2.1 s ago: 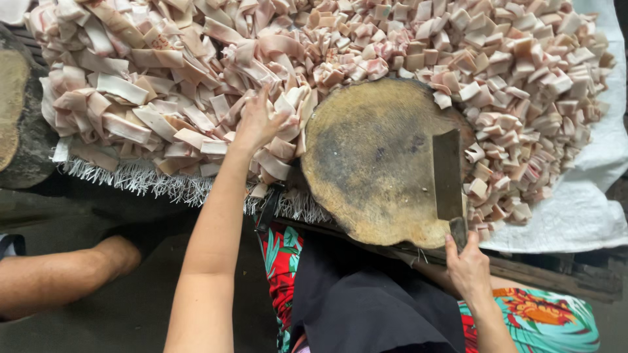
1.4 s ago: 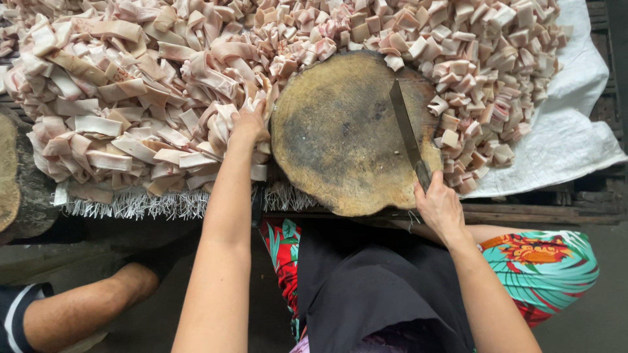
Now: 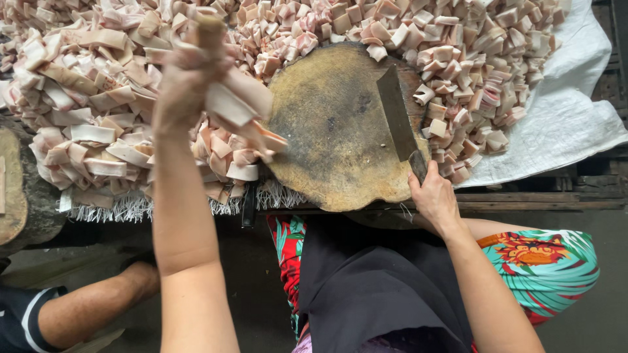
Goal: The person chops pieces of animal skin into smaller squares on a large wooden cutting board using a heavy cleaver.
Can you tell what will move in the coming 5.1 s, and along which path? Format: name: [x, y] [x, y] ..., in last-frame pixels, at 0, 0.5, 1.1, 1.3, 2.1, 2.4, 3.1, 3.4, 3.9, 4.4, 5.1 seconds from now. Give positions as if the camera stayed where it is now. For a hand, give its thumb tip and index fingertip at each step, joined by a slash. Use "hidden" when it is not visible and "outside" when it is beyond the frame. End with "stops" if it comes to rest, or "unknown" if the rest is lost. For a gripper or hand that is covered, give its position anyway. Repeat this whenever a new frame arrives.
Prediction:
heavy steel cleaver: [400, 125] [404, 123] [419, 130] [420, 134] [384, 113] [402, 68] [387, 71] [380, 108] [366, 121] [356, 131] [364, 148]
bunch of pale skin strips: [231, 98] [282, 125] stops
curved whitish skin strip: hidden [291, 103] [298, 88] [354, 99] [353, 138] [357, 134] [356, 135] [351, 140] [354, 136] [353, 138] hidden
left hand: [230, 62]/[225, 40] [277, 119]/[267, 103] [295, 82]/[296, 77] [329, 95]/[331, 88] [336, 142]/[332, 137] [337, 139]/[333, 134] [340, 137]/[337, 134] [339, 137]/[336, 133] [343, 136]/[341, 133] [340, 135]/[340, 132] [297, 129]/[289, 126]
right hand: [409, 172]/[427, 168] [412, 172]/[430, 169] [426, 179]/[439, 177] [425, 181]/[439, 178] [402, 162]/[416, 162] [413, 146]/[430, 136] [399, 157]/[409, 151] [398, 164]/[413, 164] [385, 169]/[400, 165] [373, 176]/[389, 167] [388, 192]/[400, 189]

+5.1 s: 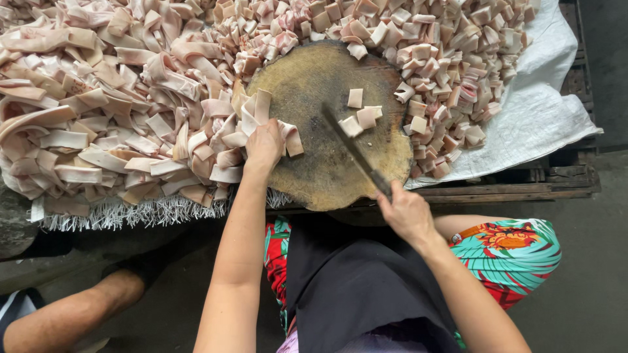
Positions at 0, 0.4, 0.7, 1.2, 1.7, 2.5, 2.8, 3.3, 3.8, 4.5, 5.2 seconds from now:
heavy steel cleaver: [353, 149] [382, 127] [387, 126] [388, 127] [334, 136] [327, 136] [296, 104] [352, 144] [330, 154] [332, 117] [368, 144]
wide slit piece of pink skin: [285, 135] [273, 123] [285, 106] [341, 147] [334, 150] [326, 146] [319, 149] [330, 165] hidden hidden hidden
pale pink skin strip: hidden hidden hidden hidden hidden hidden hidden [355, 132] [357, 126] [357, 126] [314, 128]
pale speckled skin strip: hidden hidden hidden hidden hidden hidden hidden hidden [336, 150] [334, 154] [330, 164]
long whitish skin strip: hidden hidden hidden hidden hidden hidden hidden hidden [315, 170] [290, 159] [280, 160]
left hand: [284, 131]/[276, 128] [269, 121]/[266, 119] [284, 106]/[287, 91] [337, 127]/[330, 96] [315, 138]/[302, 110] [300, 138]/[301, 138] [297, 141]/[300, 135] [313, 141]/[311, 137] [307, 139]/[303, 135] [278, 126]/[283, 117] [298, 130]/[291, 130]
right hand: [378, 193]/[391, 189] [397, 177]/[412, 176] [399, 177]/[414, 175] [402, 178]/[416, 175] [361, 172]/[375, 164] [355, 179]/[368, 167] [325, 145]/[338, 136] [378, 188]/[392, 180] [352, 198]/[366, 192] [354, 171]/[364, 170] [387, 194]/[399, 190]

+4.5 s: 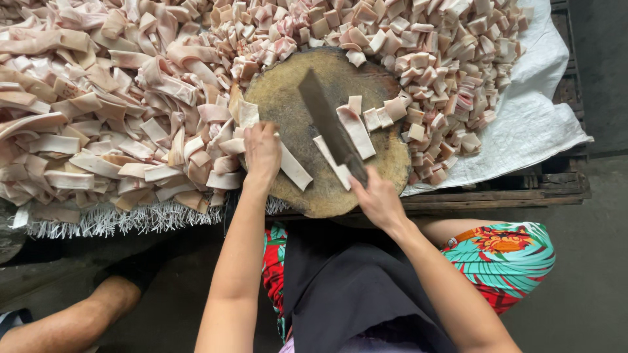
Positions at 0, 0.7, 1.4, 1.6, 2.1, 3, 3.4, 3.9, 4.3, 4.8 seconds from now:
heavy steel cleaver: [330, 126] [365, 151] [340, 108] [353, 101] [351, 115] [349, 71] [349, 119] [349, 152] [366, 142] [334, 126]
pale pink skin strip: [356, 132] [312, 136] [325, 126] [328, 130] [321, 132] [330, 128] [322, 135] hidden hidden hidden
pale speckled skin strip: [333, 162] [328, 172] [328, 172] [328, 172] [328, 172] [328, 172] [328, 172] [329, 178] [310, 139] [316, 134]
long whitish skin strip: [292, 167] [279, 168] stops
left hand: [275, 134]/[280, 125] [295, 138]/[288, 138] [305, 131]/[302, 127] [309, 132]/[307, 128] [309, 130]/[306, 128] [318, 131]/[314, 127] [314, 130]/[313, 126] [309, 178]/[303, 174] [296, 151]/[290, 144] [294, 140]/[291, 133]
right hand: [352, 178]/[361, 177] [385, 200]/[396, 196] [356, 151]/[370, 149] [373, 154]/[384, 158] [370, 167]/[382, 166] [365, 157]/[376, 153] [370, 172]/[382, 171] [376, 191]/[392, 187] [385, 190]/[394, 189] [351, 170]/[367, 167]

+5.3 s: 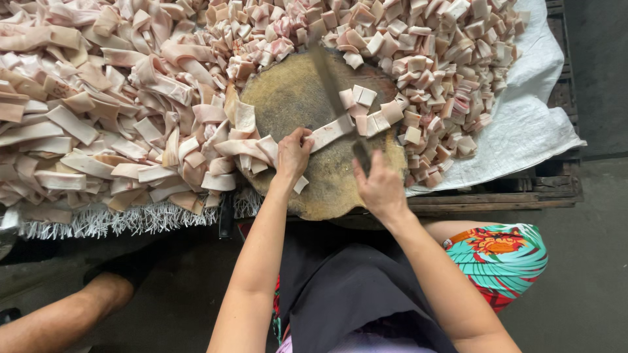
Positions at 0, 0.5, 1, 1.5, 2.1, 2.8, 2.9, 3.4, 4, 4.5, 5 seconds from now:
heavy steel cleaver: [336, 98] [362, 77] [360, 87] [345, 120] [374, 142] [350, 88] [343, 123] [341, 109] [334, 131] [327, 111] [342, 127]
long whitish skin strip: [281, 164] [281, 164] [281, 164] [281, 164] [317, 145] [324, 139] [324, 138] [328, 140] [328, 141] [328, 142] hidden
left hand: [311, 139]/[308, 132] [316, 140]/[313, 134] [318, 140]/[317, 131] [295, 130]/[293, 119] [310, 134]/[312, 130] [302, 144]/[298, 139] [301, 145]/[298, 140] [310, 144]/[308, 138] [316, 144]/[314, 140] [312, 141]/[311, 134] [255, 143]/[259, 127]
right hand: [355, 165]/[369, 161] [374, 163]/[385, 157] [374, 169]/[385, 165] [366, 177]/[378, 179] [394, 192]/[406, 188] [367, 161]/[380, 159] [358, 167]/[375, 166] [356, 168]/[371, 164] [352, 174]/[367, 172] [351, 174]/[366, 170] [367, 188]/[378, 188]

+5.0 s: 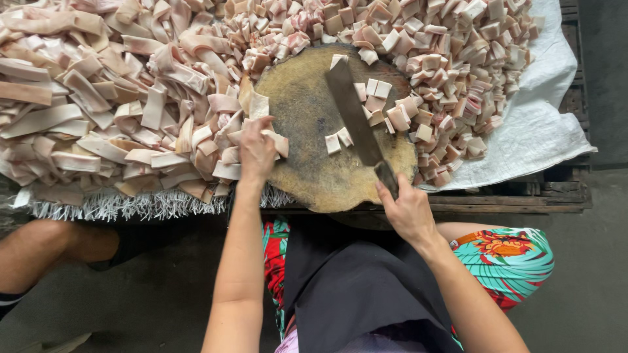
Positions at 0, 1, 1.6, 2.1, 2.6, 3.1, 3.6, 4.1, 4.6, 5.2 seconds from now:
heavy steel cleaver: [356, 123] [393, 133] [369, 113] [360, 115] [348, 123] [336, 130] [333, 156] [386, 136] [360, 83] [343, 102]
long pinkish skin strip: [260, 139] [347, 131] [326, 140] [330, 139] [333, 139] [336, 138] hidden hidden hidden hidden
short white skin strip: hidden [270, 142] [270, 142] [270, 142] [270, 142] [270, 142] [271, 141] [340, 106] [334, 139] [338, 138]
left hand: [268, 136]/[272, 120] [323, 150]/[316, 137] [305, 146]/[304, 142] [313, 144]/[311, 138] [319, 143]/[317, 139] [323, 139]/[319, 135] [280, 145]/[258, 132] [317, 125]/[326, 115] [316, 144]/[313, 141] [323, 140]/[320, 140]
right hand: [378, 185]/[389, 185] [406, 182]/[414, 179] [387, 163]/[399, 164] [378, 164]/[392, 163] [367, 169]/[382, 168] [354, 171]/[369, 170] [361, 200]/[374, 194] [399, 183]/[410, 183] [373, 160]/[385, 159] [360, 163]/[374, 163]

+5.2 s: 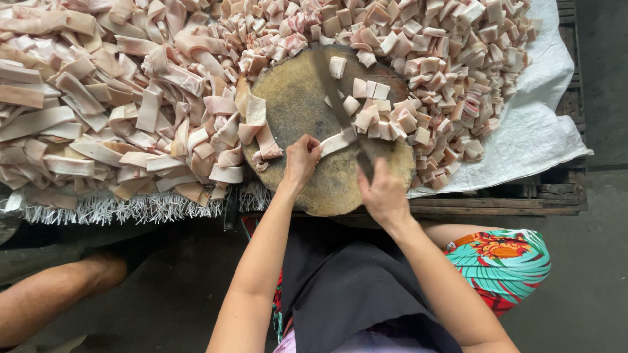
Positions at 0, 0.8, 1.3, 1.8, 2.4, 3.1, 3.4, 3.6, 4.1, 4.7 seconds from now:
heavy steel cleaver: [339, 108] [345, 125] [342, 153] [363, 126] [353, 120] [361, 84] [330, 135] [342, 96] [331, 121] [361, 144]
short white skin strip: [335, 143] [321, 147] hidden hidden hidden hidden hidden hidden hidden hidden
broad cream skin strip: [255, 110] [255, 110] [259, 106] [334, 145] [325, 151] [328, 146] [324, 148] [320, 150] [320, 149] hidden
short pink skin strip: [267, 141] [267, 141] [267, 141] [267, 141] [267, 141] [267, 141] [267, 141] [267, 141] [267, 141] [264, 126]
left hand: [320, 145]/[317, 145] [314, 141]/[313, 136] [262, 119]/[261, 115] [317, 159]/[308, 145] [310, 151]/[305, 147] [314, 151]/[309, 147] [312, 149]/[308, 147] [309, 149]/[307, 141] [313, 153]/[308, 146] [277, 131]/[268, 124]
right hand: [356, 169]/[370, 169] [364, 177]/[376, 177] [368, 195]/[380, 193] [381, 177]/[392, 179] [374, 170]/[386, 170] [371, 165]/[382, 165] [351, 182]/[366, 180] [363, 172]/[376, 167] [353, 177]/[367, 177] [382, 189]/[397, 189]

